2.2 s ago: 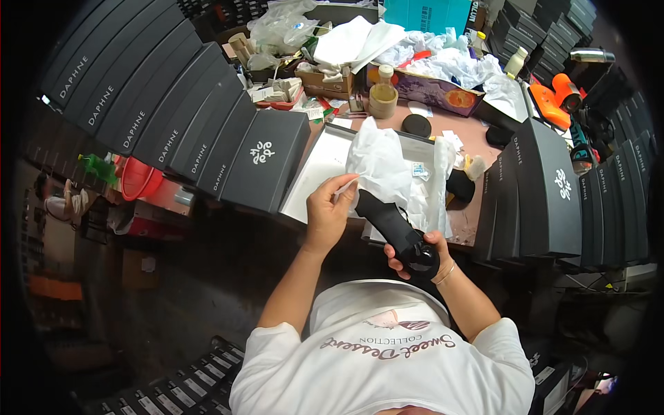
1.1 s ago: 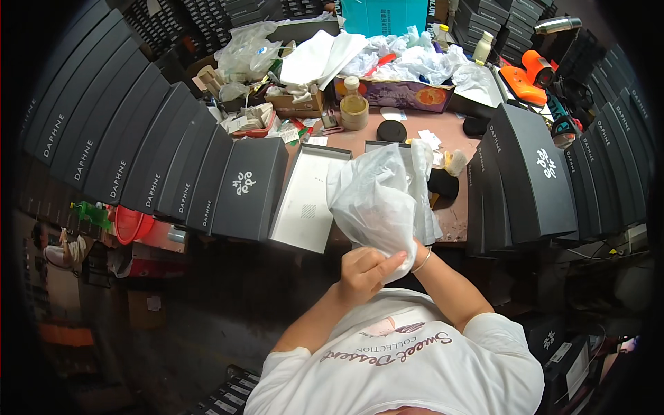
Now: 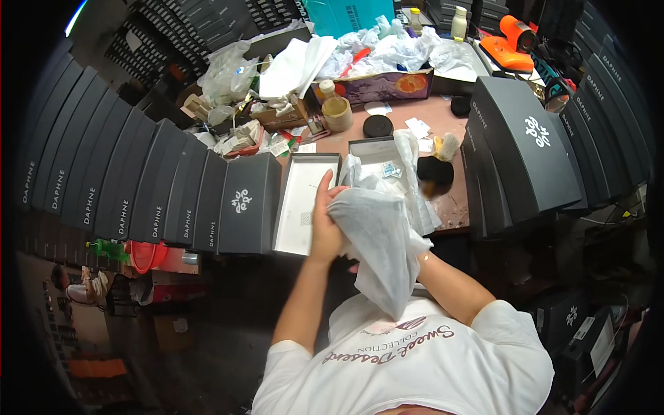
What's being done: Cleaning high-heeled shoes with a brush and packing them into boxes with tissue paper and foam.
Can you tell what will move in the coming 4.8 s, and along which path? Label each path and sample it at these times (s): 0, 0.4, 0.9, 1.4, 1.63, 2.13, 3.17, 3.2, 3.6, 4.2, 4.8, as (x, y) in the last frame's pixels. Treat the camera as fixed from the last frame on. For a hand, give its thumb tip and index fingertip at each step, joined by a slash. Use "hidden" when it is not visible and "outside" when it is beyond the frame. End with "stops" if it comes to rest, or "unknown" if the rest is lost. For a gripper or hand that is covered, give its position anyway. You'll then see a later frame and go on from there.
white shoe dust bag: (378, 241) (455, 205) (446, 220) (441, 195) (381, 188) (375, 191) hidden hidden hidden hidden hidden
white tissue paper: (410, 182) (410, 182) (346, 194) (385, 180) (407, 157) (403, 184) (357, 181) (358, 189) (397, 209) hidden hidden
gray shoebox base: (380, 174) (380, 174) (380, 174) (380, 174) (380, 174) (380, 174) (380, 174) (380, 174) (380, 174) (359, 204) (494, 134)
gray shoebox lid with logo: (304, 203) (304, 203) (304, 203) (304, 203) (304, 203) (304, 203) (305, 190) (303, 192) (340, 164) (362, 199) (464, 109)
left hand: (356, 210)/(330, 173) (350, 251)/(359, 262) (354, 243)/(356, 245) (400, 198)/(395, 176) (372, 185)/(388, 177) (366, 207)/(365, 191) (315, 225)/(308, 218) (307, 223)/(300, 215) (294, 220)/(300, 208) (341, 227)/(333, 224) (414, 174)/(409, 140)
right hand: (372, 225)/(355, 223) (462, 198)/(446, 185) (457, 209)/(442, 195) (448, 195)/(439, 169) (389, 169)/(380, 165) (429, 213)/(427, 214) (353, 205)/(354, 162) (349, 225)/(344, 177) (381, 168)/(380, 149) (381, 194)/(385, 190) (509, 245)/(532, 191)

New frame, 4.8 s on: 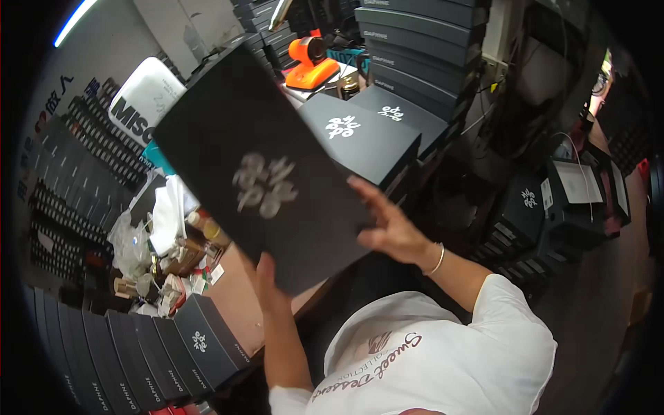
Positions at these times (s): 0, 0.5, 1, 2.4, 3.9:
gray shoebox base: (272, 182) (402, 104) (397, 111) (397, 111) hidden
gray shoebox lid with logo: (265, 171) (400, 78) (388, 90) stops
gray shoebox lid with logo: (201, 341) (201, 341) (201, 341) (237, 285) (204, 337)
left hand: (256, 252)/(246, 227) (366, 205)/(364, 168) (202, 396)/outside (205, 350)/(204, 330) (253, 308)/(255, 297)
right hand: (360, 240)/(353, 181) (463, 77)/(454, 91) (428, 237)/(427, 244) (264, 321)/(261, 304) (315, 214)/(315, 186)

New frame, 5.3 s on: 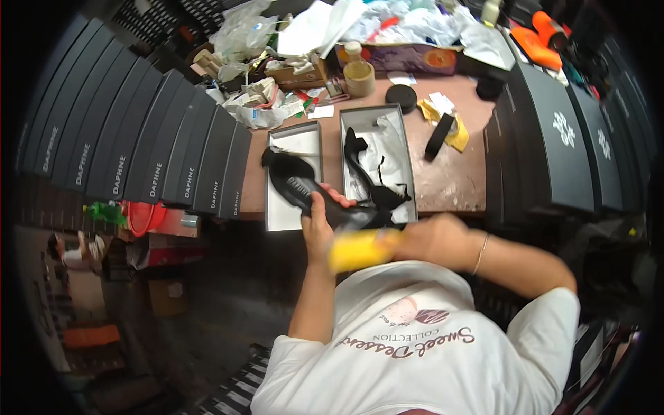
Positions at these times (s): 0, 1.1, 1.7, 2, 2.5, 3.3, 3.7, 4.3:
black high-heeled sandal: (322, 199) (266, 198) (309, 186) (338, 202) (253, 226) (286, 200) (343, 259) (338, 205)
yellow-handled brush: (368, 249) (365, 171) (364, 182) (380, 141) (344, 218) (384, 234) (470, 129) (471, 138)
black oval sponge: (439, 136) (439, 136) (439, 136) (439, 136) (439, 136) (439, 136) (439, 136) (423, 107)
left hand: (313, 192)/(328, 186) (249, 195)/(254, 181) (318, 217)/(327, 201) (349, 225)/(342, 209) (314, 220)/(312, 220) (246, 182)/(265, 172) (324, 247)/(338, 234) (334, 211)/(355, 197)
right hand: (408, 253)/(400, 241) (382, 239)/(374, 211) (409, 219)/(392, 188) (421, 178)/(413, 153) (414, 214)/(389, 196) (417, 252)/(408, 229) (451, 142)/(462, 128) (426, 112)/(430, 87)

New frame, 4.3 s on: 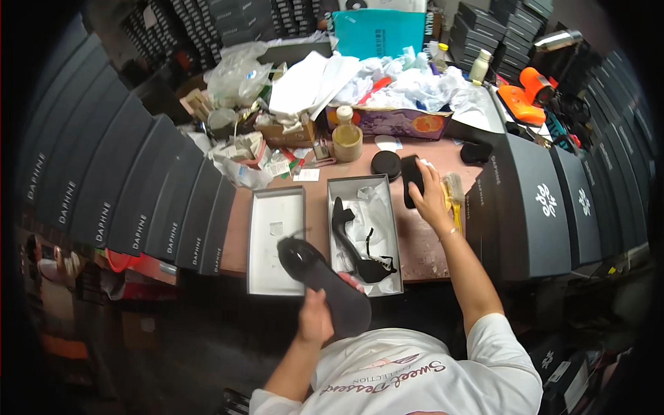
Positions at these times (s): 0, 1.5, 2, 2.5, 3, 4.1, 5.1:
black high-heeled sandal: (325, 282) (305, 281) (341, 284) (281, 253) (280, 267) stops
black high-heeled sandal: (353, 245) (353, 245) (353, 245) (353, 245) (359, 240) (335, 278) (310, 224)
black oval sponge: (412, 181) (322, 269) (354, 273) (380, 325) (404, 316) (334, 273) (398, 153)
left hand: (322, 289)/(342, 274) (296, 285)/(323, 262) (350, 309)/(351, 297) (283, 247)/(275, 252) (337, 238)/(351, 234) (305, 270)/(336, 257) (278, 224)/(310, 216)
right hand: (413, 184)/(420, 159) (333, 283)/(324, 272) (367, 284)/(342, 286) (374, 329)/(364, 314) (408, 318)/(401, 301) (344, 285)/(335, 273) (403, 158)/(403, 144)

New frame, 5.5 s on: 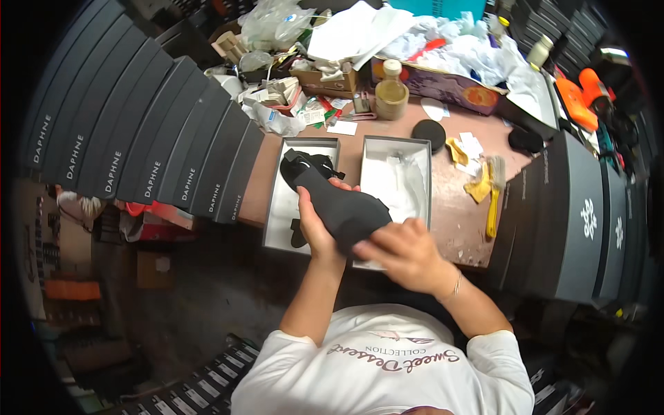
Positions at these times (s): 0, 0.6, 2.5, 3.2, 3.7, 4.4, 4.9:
black high-heeled sandal: (334, 202) (337, 278) (327, 272) (353, 302) (338, 285) (332, 258) (355, 298)
black oval sponge: (360, 234) (368, 291) (425, 255) (390, 213) (387, 221) (376, 254) (355, 242)
left hand: (299, 189)/(333, 185) (320, 255)/(352, 241) (293, 232)/(332, 234) (335, 267)/(373, 277) (351, 261)/(379, 264) (295, 242)/(343, 223) (351, 273)/(361, 277)
right hand: (382, 251)/(363, 246) (378, 299)/(357, 291) (429, 277)/(425, 249) (396, 246)/(394, 218) (395, 238)/(390, 225) (387, 270)/(384, 247) (386, 270)/(365, 256)

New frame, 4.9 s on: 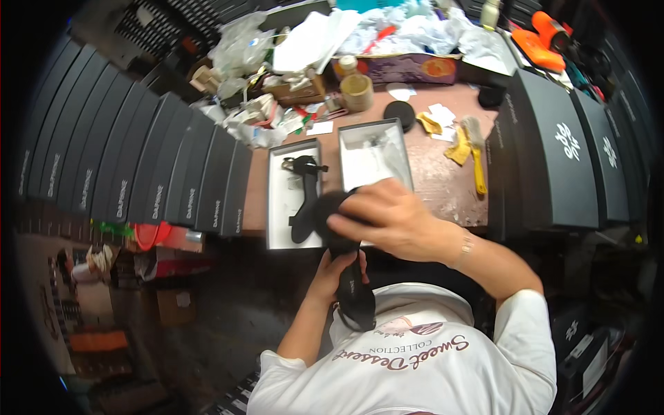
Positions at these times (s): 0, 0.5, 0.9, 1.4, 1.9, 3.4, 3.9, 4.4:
black high-heeled sandal: (308, 195) (308, 195) (308, 195) (308, 195) (308, 195) (316, 193) (344, 228) (323, 240)
black high-heeled sandal: (348, 265) (340, 256) (320, 248) (311, 215) (311, 225) (364, 170) stops
black oval sponge: (337, 213) (374, 207) (379, 203) (344, 254) (389, 261) (409, 185) (356, 188) (387, 211)
left hand: (347, 250)/(358, 254) (341, 253)/(348, 250) (308, 237)/(334, 241) (297, 230)/(324, 208) (277, 232)/(316, 205) (317, 222)/(314, 209) (343, 257)/(337, 239) (319, 249)/(329, 237)
right hand: (373, 234)/(348, 223) (395, 227)/(375, 217) (395, 225)/(377, 212) (355, 272)/(345, 263) (402, 274)/(382, 261) (413, 203)/(406, 176) (385, 205)/(369, 192) (386, 199)/(375, 190)

